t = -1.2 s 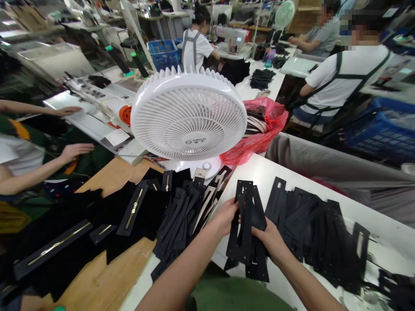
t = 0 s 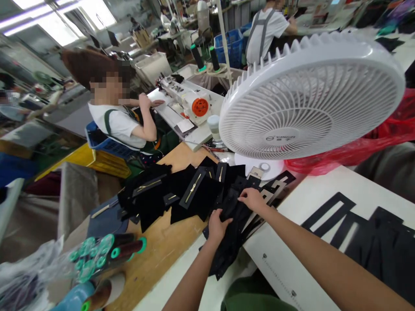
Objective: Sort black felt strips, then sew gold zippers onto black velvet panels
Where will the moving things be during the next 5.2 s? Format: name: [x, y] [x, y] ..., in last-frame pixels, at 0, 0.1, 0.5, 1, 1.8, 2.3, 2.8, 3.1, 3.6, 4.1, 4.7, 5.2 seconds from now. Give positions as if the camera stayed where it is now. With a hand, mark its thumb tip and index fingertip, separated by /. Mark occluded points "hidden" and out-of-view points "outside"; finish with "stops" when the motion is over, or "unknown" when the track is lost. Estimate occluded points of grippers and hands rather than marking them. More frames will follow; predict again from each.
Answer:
bunch of black slotted felt strips: [235, 207] [233, 208] [235, 207] [239, 215] [258, 248] [265, 249] [368, 259] [348, 240] stops
bunch of black slotted felt strips: hidden hidden hidden hidden hidden hidden hidden [237, 202] [233, 206] [231, 209] [240, 211] [235, 225]
left hand: [230, 219]/[225, 212] [229, 217]/[224, 212] [227, 202]/[229, 203] [216, 201]/[220, 205] [249, 231]/[249, 234] [258, 232]/[258, 237] [340, 243]/[325, 225] [244, 214]/[232, 200] [224, 218]/[221, 217] [220, 218]/[219, 213] [217, 214]/[218, 215] [209, 212]/[207, 209]
right hand: [237, 197]/[240, 196] [237, 196]/[240, 198] [238, 193]/[240, 195] [249, 207]/[249, 206] [275, 248]/[267, 241] [309, 279]/[301, 277] [408, 276]/[414, 271] [325, 255]/[325, 246] [236, 210]/[239, 210] [242, 206]/[248, 210] [269, 197]/[267, 195] [245, 212]/[244, 213]

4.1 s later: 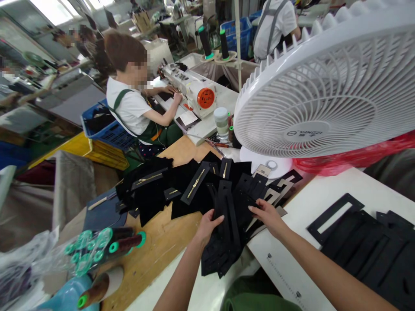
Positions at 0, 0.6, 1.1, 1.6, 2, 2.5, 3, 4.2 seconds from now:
bunch of black slotted felt strips: [236, 207] [245, 210] [239, 223] [293, 243] [374, 257] [348, 231] stops
bunch of black slotted felt strips: hidden hidden hidden hidden hidden [239, 203] [236, 208] [228, 214]
left hand: [225, 217]/[223, 211] [222, 213]/[222, 213] [214, 210]/[211, 206] [295, 240]/[291, 233] [382, 260]/[362, 233] [235, 215]/[227, 202] [233, 215]/[225, 205] [218, 202]/[218, 204]
right hand: [249, 205]/[255, 209] [281, 197]/[277, 194] [254, 212]/[252, 213] [362, 249]/[345, 240] outside [314, 236]/[310, 229] [244, 204]/[244, 204] [244, 205]/[245, 209]

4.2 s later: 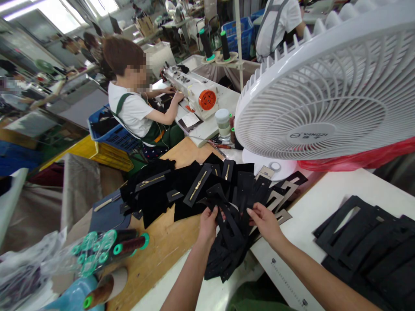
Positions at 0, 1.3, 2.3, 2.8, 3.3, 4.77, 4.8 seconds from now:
bunch of black slotted felt strips: [231, 218] [270, 235] [323, 257] [363, 255] [363, 251] [356, 237] [356, 237]
left hand: [220, 205]/[220, 207] [265, 222]/[260, 229] [256, 219]/[253, 219] [295, 229]/[294, 218] [244, 217]/[243, 211] [225, 208]/[227, 209] [225, 208]/[227, 209]
right hand: [246, 209]/[248, 212] [272, 231]/[270, 224] [348, 258]/[337, 247] outside [337, 236]/[343, 239] [256, 217]/[255, 217] [258, 217]/[256, 217]

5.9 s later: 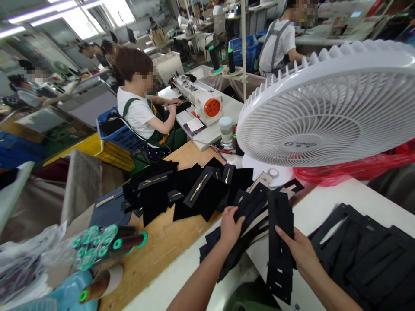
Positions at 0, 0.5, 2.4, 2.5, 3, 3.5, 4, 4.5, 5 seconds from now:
bunch of black slotted felt strips: [280, 244] [280, 251] [339, 241] stops
bunch of black slotted felt strips: hidden hidden hidden hidden [232, 221] [234, 220] [232, 223] [229, 222] [256, 234]
left hand: [244, 220]/[242, 210] [230, 217]/[228, 218] [234, 222]/[232, 212] [227, 219]/[227, 217] unknown
right hand: [277, 226]/[275, 226] [277, 231]/[274, 229] [359, 288]/[357, 275] [306, 259]/[302, 248] [246, 212]/[246, 212] [238, 213]/[238, 216] [241, 214]/[240, 217] [238, 219]/[234, 221] [255, 230]/[257, 224]

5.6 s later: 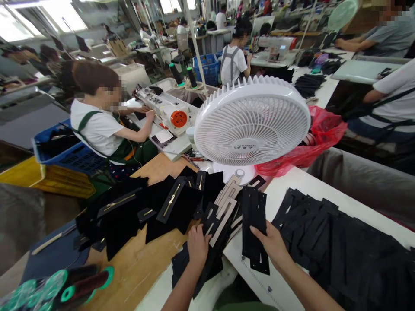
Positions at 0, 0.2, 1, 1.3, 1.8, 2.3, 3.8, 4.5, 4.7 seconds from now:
bunch of black slotted felt strips: [255, 229] [253, 229] [228, 237] [222, 230] [257, 232] [270, 244] [327, 252] [301, 224] [301, 224]
left hand: [209, 233]/[206, 226] [206, 236]/[204, 231] [203, 228]/[207, 230] [205, 230]/[211, 240] [213, 239]/[217, 231] [249, 263]/[253, 256] [336, 283]/[331, 245] [206, 244]/[200, 234] [196, 240]/[197, 237]
right hand: [251, 226]/[251, 218] [250, 227]/[249, 221] [223, 234]/[219, 231] [218, 233]/[215, 231] [253, 229]/[249, 229] [273, 236]/[270, 230] [407, 281]/[397, 268] [243, 250]/[240, 248] [226, 248]/[224, 247]

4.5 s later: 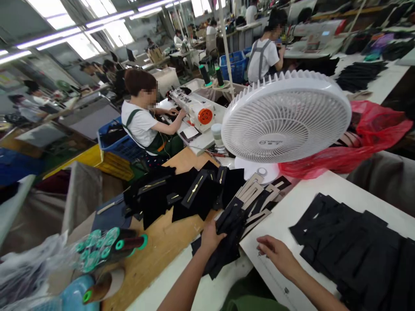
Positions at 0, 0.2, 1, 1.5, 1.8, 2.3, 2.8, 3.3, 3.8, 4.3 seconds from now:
bunch of black slotted felt strips: [226, 232] [226, 232] [223, 233] [216, 235] [208, 233] [217, 232] [225, 224] [226, 227] [237, 240] [271, 241]
left hand: [223, 235]/[218, 224] [214, 229]/[215, 227] [211, 242]/[207, 229] [211, 239]/[208, 237] [202, 236]/[204, 234] [214, 233]/[217, 229] [215, 227]/[219, 227] [215, 232]/[217, 231] [230, 264]/[232, 262] [257, 241]/[255, 230]
right hand: [260, 244]/[257, 243] [243, 240]/[241, 240] [226, 236]/[226, 239] [225, 239]/[227, 230] [216, 233]/[217, 231] [223, 222]/[220, 225] [238, 225]/[235, 223] [241, 226]/[235, 225] [243, 232]/[241, 237] [298, 244]/[289, 229]

